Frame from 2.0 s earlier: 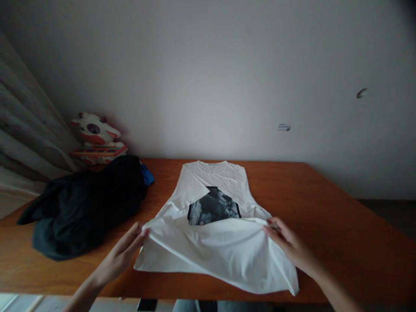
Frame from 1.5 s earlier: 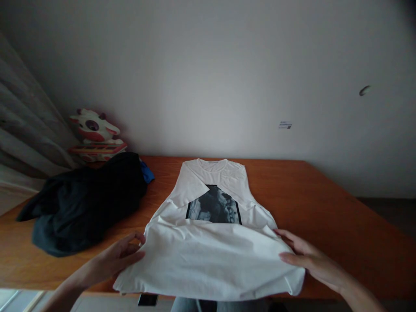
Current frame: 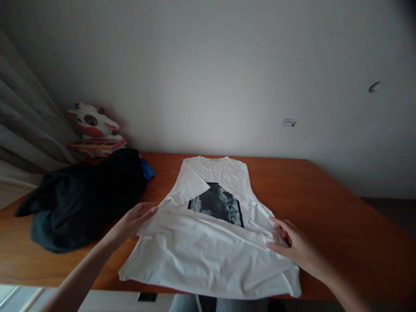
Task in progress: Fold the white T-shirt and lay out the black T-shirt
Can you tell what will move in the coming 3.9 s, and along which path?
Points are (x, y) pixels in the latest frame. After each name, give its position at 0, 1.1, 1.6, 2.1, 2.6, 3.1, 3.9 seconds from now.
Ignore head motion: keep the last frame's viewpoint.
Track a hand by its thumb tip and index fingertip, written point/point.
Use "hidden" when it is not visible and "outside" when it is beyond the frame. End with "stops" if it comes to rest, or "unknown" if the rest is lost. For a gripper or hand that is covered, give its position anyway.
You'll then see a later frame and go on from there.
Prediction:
white T-shirt: (213, 221) (214, 224) (215, 226) (214, 223) (214, 194) (216, 192) (211, 235)
left hand: (157, 209)/(157, 206) (141, 227)/(147, 216) (143, 235)/(148, 231) (145, 223)/(146, 224) (167, 157)/(165, 154) (163, 203)/(157, 207) (126, 258)/(124, 249)
right hand: (268, 242)/(267, 226) (284, 241)/(283, 240) (283, 246)/(289, 246) (281, 235)/(286, 245) (266, 176)/(264, 171) (266, 211)/(270, 215) (297, 266)/(302, 271)

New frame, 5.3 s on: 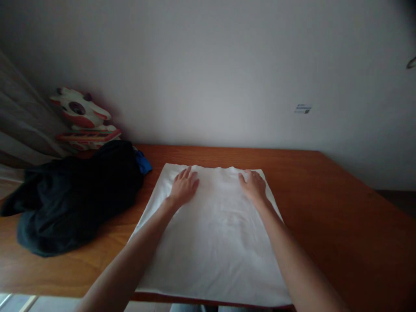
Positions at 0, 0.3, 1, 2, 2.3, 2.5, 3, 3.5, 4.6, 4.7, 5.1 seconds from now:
white T-shirt: (214, 230) (214, 230) (214, 230) (214, 230) (214, 230) (214, 230) (214, 230) (210, 217) (252, 215) (257, 213) (273, 209)
left hand: (196, 180)/(196, 173) (191, 183)/(187, 173) (182, 180)/(178, 171) (184, 176)/(179, 166) (184, 174)/(178, 165) (184, 171)/(179, 164) (149, 178)/(153, 177) (142, 175)/(146, 176) (141, 175)/(143, 175) (149, 177)/(150, 177) (180, 190)/(179, 191)
right hand: (241, 174)/(245, 172) (236, 182)/(242, 174) (237, 181)/(242, 173) (236, 177)/(243, 170) (236, 175)/(243, 168) (236, 175)/(245, 167) (235, 176)/(244, 165) (220, 237)/(193, 218) (224, 192)/(229, 176) (226, 192)/(233, 175) unknown

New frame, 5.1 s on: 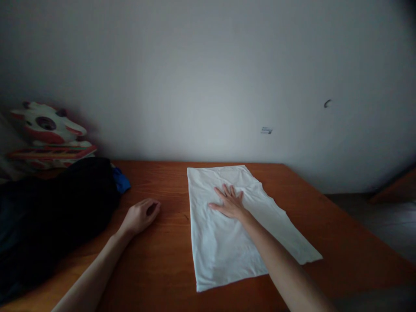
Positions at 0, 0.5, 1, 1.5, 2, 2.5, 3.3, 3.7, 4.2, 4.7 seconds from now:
white T-shirt: (248, 218) (263, 212) (286, 211) (288, 208) (294, 210) (297, 208) (278, 208) stops
left hand: (162, 207)/(160, 209) (175, 206)/(174, 204) (174, 202)/(171, 205) (174, 203)/(172, 207) (175, 203)/(172, 206) (173, 200)/(172, 201) (172, 203)/(172, 206) (171, 206)/(172, 206) (160, 200)/(161, 197) (64, 211)/(38, 189)

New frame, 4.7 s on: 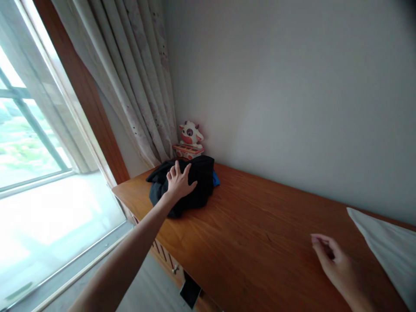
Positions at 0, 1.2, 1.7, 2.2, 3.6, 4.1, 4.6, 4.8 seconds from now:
black T-shirt with red logo and white trim: (179, 180) (267, 214) (265, 222) (278, 212) (288, 233) (278, 224) (289, 210) (292, 219)
left hand: (195, 181)/(190, 164) (270, 199)/(268, 193) (267, 261)/(275, 227) (264, 217)/(258, 208) (250, 192)/(255, 204) (257, 209)/(242, 190) (235, 186)/(230, 182) (253, 201)/(249, 200)
right hand: (313, 239)/(313, 238) (301, 237)/(312, 219) (290, 241)/(290, 232) (341, 237)/(327, 230) (335, 236)/(323, 227) (307, 235)/(319, 222) (347, 238)/(335, 236) (342, 235)/(334, 236)

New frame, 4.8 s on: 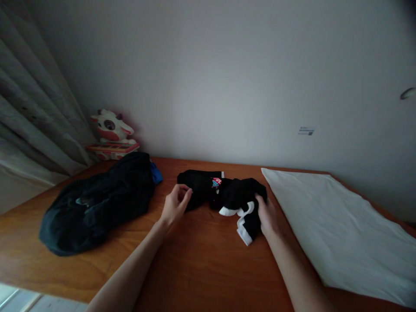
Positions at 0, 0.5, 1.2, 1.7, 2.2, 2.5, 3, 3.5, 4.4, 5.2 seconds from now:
black T-shirt with red logo and white trim: (226, 194) (219, 214) (208, 216) (208, 227) (211, 235) (211, 235) (207, 227) (209, 233) (209, 234) (207, 237)
left hand: (191, 191)/(189, 190) (205, 221)/(213, 208) (190, 201)/(196, 197) (194, 192)/(199, 198) (205, 198)/(207, 194) (207, 198)/(209, 197) (177, 179)/(177, 179) (182, 186)/(178, 188) (159, 182)/(159, 180) (167, 190)/(167, 194)
right hand: (256, 193)/(254, 195) (234, 202)/(233, 210) (233, 206)/(240, 220) (236, 203)/(236, 202) (227, 202)/(223, 201) (228, 198)/(223, 194) (249, 190)/(248, 191) (254, 194)/(254, 198) (262, 199)/(265, 197) (261, 196)/(265, 195)

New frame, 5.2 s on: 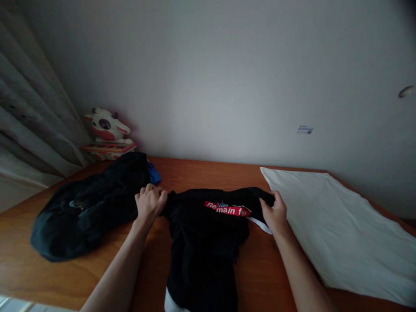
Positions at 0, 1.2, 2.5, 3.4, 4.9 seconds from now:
black T-shirt with red logo and white trim: (206, 238) (206, 237) (206, 237) (206, 228) (213, 222)
left hand: (164, 191)/(165, 195) (163, 184)/(162, 183) (188, 182)/(187, 185) (179, 204)/(175, 202) unknown
right hand: (261, 196)/(264, 195) (265, 193)/(264, 193) (257, 193)/(257, 193) (258, 207)/(266, 213) (242, 186)/(248, 186)

